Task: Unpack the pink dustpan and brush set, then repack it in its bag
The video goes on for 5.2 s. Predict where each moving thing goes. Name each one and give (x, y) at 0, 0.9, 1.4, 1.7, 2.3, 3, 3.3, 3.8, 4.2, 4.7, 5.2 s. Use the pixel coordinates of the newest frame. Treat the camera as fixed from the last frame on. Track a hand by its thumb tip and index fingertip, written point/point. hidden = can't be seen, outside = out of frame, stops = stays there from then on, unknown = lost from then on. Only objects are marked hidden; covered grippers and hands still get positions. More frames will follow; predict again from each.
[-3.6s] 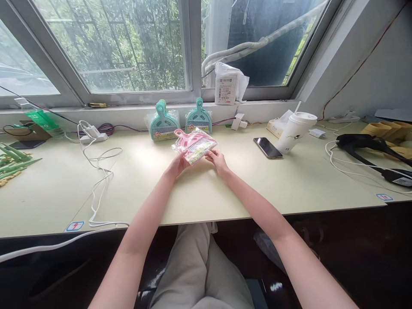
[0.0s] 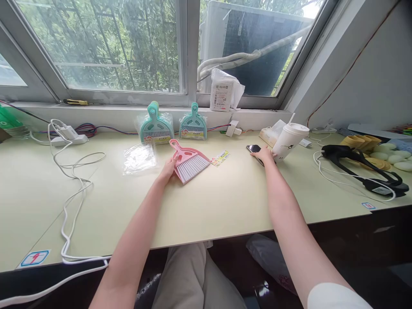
pink dustpan: (189, 161) (185, 161) (195, 168) (196, 168) (181, 154) (191, 174) stops
pink hand brush: (189, 162) (186, 163) (202, 162) (204, 163) (212, 159) (222, 172) (223, 171) (223, 171) (223, 171) (223, 171) (210, 175)
left hand: (179, 153)/(182, 154) (179, 153)/(185, 156) (193, 158)/(194, 151) (195, 161)/(195, 151) (175, 159)/(176, 143) (179, 163)/(179, 165) (173, 160)/(175, 163) (170, 160)/(172, 162) (178, 162)/(175, 166) (178, 163)/(175, 168) (182, 165)/(179, 170)

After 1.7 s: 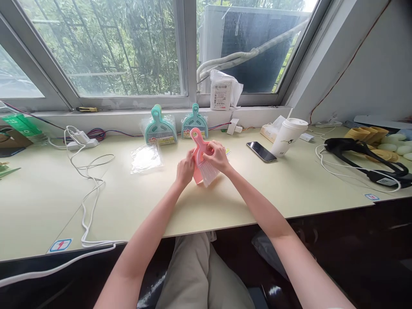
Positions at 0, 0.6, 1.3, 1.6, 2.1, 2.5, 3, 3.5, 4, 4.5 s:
pink dustpan: (198, 165) (184, 152) (194, 171) (194, 172) (194, 172) (194, 172) (193, 171) (194, 174) (213, 177) (213, 175)
pink hand brush: (205, 160) (212, 156) (224, 169) (225, 168) (225, 168) (225, 168) (225, 167) (212, 172) stops
left hand: (197, 159)/(196, 149) (178, 157)/(178, 142) (182, 161)/(182, 164) (177, 159)/(178, 162) (174, 159)/(176, 161) (181, 160)/(178, 164) (181, 161)/(179, 166) (185, 163)/(183, 168) (198, 167)/(197, 172) (192, 169)/(197, 169)
right hand: (203, 153)/(207, 154) (210, 148)/(213, 149) (220, 162)/(224, 161) (225, 155)/(225, 156) (231, 152)/(229, 153) (218, 161)/(224, 161) (220, 161)/(223, 160) (207, 163)/(210, 163) (204, 169)/(207, 168) (204, 169)/(206, 168)

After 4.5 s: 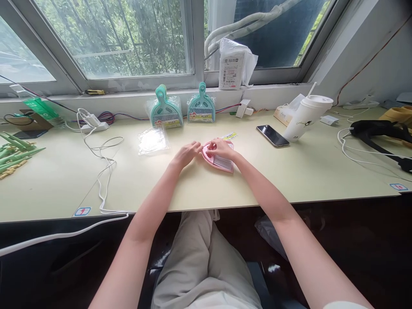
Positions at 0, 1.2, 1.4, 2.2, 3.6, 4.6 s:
pink dustpan: (217, 158) (218, 156) (217, 156) (209, 153) (195, 142) (193, 135)
pink hand brush: (218, 157) (218, 155) (217, 155) (208, 154) (194, 141) (193, 134)
colorful paper label card: (230, 136) (230, 136) (230, 136) (230, 136) (217, 141) (203, 140)
left hand: (196, 151)/(201, 151) (195, 152)/(201, 153) (196, 152)/(201, 153) (207, 145)/(200, 136) (192, 147)/(190, 139) (195, 146)/(193, 133)
right hand: (208, 152)/(210, 151) (209, 153)/(211, 153) (209, 153)/(211, 153) (204, 144)/(207, 144) (220, 141)/(219, 138) (204, 142)/(197, 145)

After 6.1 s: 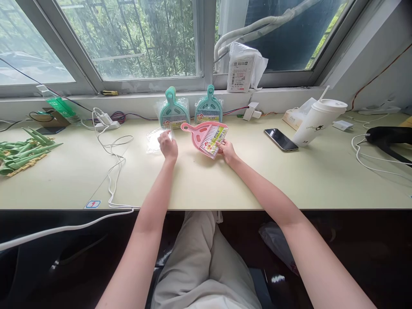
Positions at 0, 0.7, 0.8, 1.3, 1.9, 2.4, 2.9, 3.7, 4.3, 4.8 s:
pink dustpan: (207, 138) (206, 139) (207, 136) (211, 139) (206, 144) (200, 143) (205, 137) (204, 133) (205, 131) (212, 131)
pink hand brush: (206, 137) (206, 138) (206, 136) (210, 138) (205, 143) (200, 142) (204, 136) (204, 132) (205, 130) (212, 130)
clear plastic bag: (159, 141) (170, 135) (173, 134) (177, 136) (170, 143) (174, 139) (181, 121) (180, 118) (181, 119) (175, 118)
colorful paper label card: (215, 142) (214, 142) (216, 140) (218, 141) (213, 144) (210, 143) (213, 140) (213, 138) (215, 136) (220, 134)
left hand: (174, 138)/(171, 130) (186, 149)/(190, 139) (188, 149)/(189, 135) (185, 146)/(190, 149) (176, 145)/(178, 139) (182, 140)/(185, 134) (190, 135)/(192, 129) (176, 129)/(175, 126) (189, 135)/(194, 132) (178, 131)/(183, 127)

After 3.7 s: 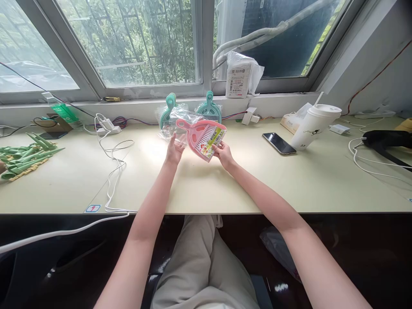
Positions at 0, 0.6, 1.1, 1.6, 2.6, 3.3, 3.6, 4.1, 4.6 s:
clear plastic bag: (180, 123) (181, 124) (175, 123) (188, 129) (202, 133) (208, 134) (209, 132) (204, 143) (204, 145)
left hand: (176, 134)/(175, 130) (189, 139)/(194, 136) (178, 135)/(183, 131) (192, 141)/(189, 135) (204, 143)/(207, 138) (208, 147)/(208, 139) (207, 145)/(210, 141) (197, 147)/(199, 142) (192, 149)/(195, 143)
right hand: (211, 144)/(212, 141) (213, 142)/(214, 139) (217, 140)/(219, 138) (215, 144)/(216, 141) (213, 142)/(215, 140) (214, 141)/(217, 139) (216, 140)/(218, 138) (223, 139)/(220, 144) (224, 143)/(223, 143)

